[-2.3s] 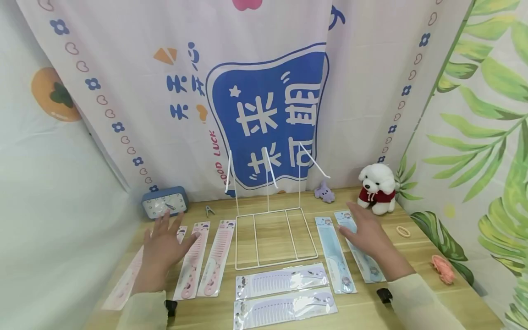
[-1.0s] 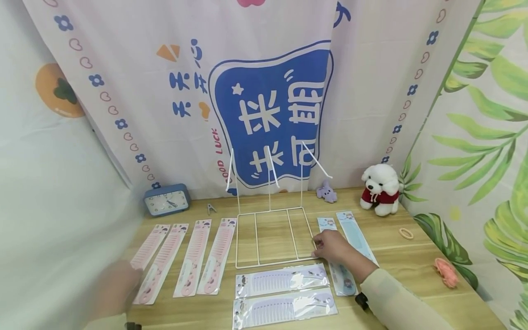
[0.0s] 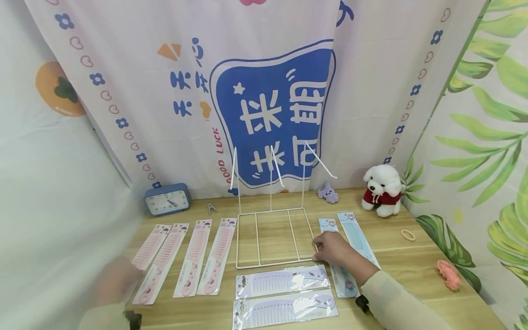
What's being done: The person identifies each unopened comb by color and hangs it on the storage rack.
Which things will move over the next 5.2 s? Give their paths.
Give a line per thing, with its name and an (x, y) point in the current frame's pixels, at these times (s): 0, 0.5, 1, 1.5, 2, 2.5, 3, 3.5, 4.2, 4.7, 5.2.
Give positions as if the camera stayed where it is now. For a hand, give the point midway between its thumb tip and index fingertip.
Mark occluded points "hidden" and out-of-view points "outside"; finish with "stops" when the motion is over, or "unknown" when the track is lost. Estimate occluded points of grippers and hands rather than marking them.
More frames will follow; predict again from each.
pink comb in clear packaging: hidden hidden (148, 234) (186, 223) (205, 221) (211, 216) (224, 195) (234, 186) (238, 182) stops

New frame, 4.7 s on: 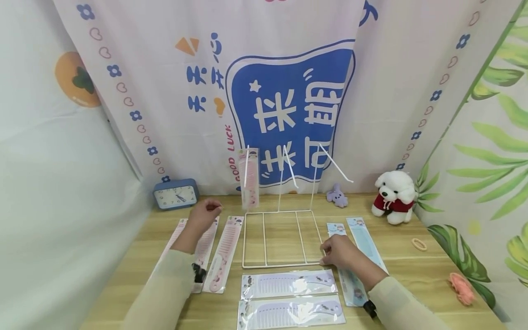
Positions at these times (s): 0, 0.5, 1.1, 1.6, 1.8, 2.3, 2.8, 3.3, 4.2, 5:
pink comb in clear packaging: (168, 249) (168, 249) (172, 254) (167, 236) (183, 221) (218, 225) (227, 225) (230, 222) (246, 192) (247, 186)
left hand: (213, 207) (163, 254) (153, 254) (151, 229) (166, 222) (201, 227) (208, 225) (213, 222) (231, 198) (231, 194)

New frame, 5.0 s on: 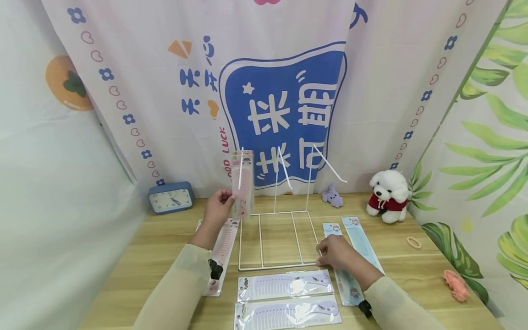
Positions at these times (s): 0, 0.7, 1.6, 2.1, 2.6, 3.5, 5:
pink comb in clear packaging: (193, 266) (193, 266) (187, 260) (181, 252) (189, 237) (224, 229) (242, 195)
left hand: (226, 196) (197, 228) (176, 258) (167, 246) (182, 235) (212, 229) (229, 202)

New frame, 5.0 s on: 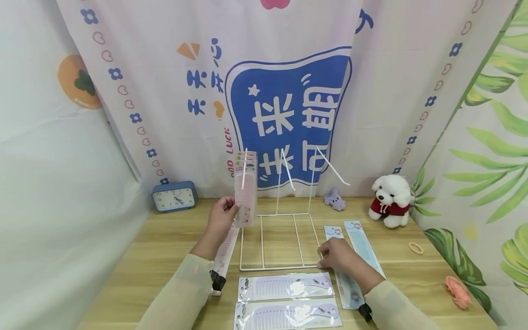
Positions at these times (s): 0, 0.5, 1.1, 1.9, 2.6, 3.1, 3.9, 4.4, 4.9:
pink comb in clear packaging: (224, 255) (224, 255) (219, 251) (197, 250) (194, 228) (219, 224) (226, 220) (236, 205) (243, 203)
left hand: (232, 202) (223, 213) (209, 251) (179, 251) (181, 235) (200, 232) (208, 225) (219, 212) (229, 212)

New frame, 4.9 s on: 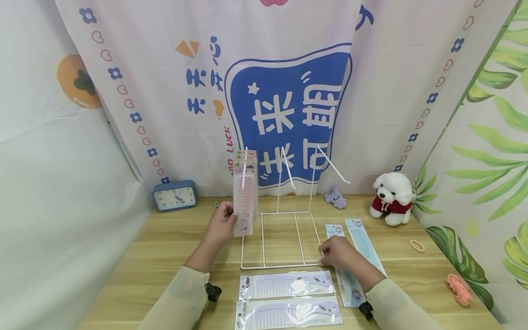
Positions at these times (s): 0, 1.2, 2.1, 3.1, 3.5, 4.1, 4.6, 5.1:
blue comb in clear packaging: (365, 247) (365, 247) (365, 247) (365, 247) (365, 247) (368, 253) (375, 240) (372, 222)
left hand: (229, 211) (232, 233) (239, 254) stops
right hand: (311, 258) (314, 260) (316, 259) (321, 247) (362, 253) (368, 262) (374, 241) (367, 233)

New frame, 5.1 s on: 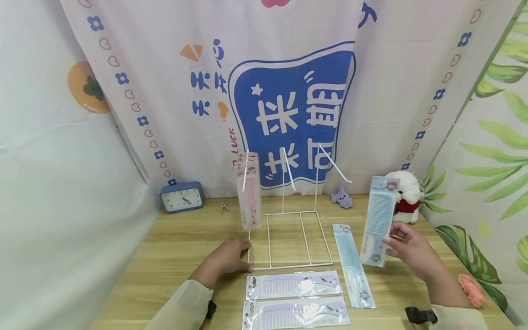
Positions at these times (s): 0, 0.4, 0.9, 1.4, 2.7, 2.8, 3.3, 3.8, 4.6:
blue comb in clear packaging: (379, 222) (346, 220) (304, 230) (301, 228) (288, 194) (288, 192) (286, 185) stops
right hand: (373, 233) (342, 234) (307, 241) (303, 240) (289, 205) (288, 203) (286, 195) (287, 194) (292, 197)

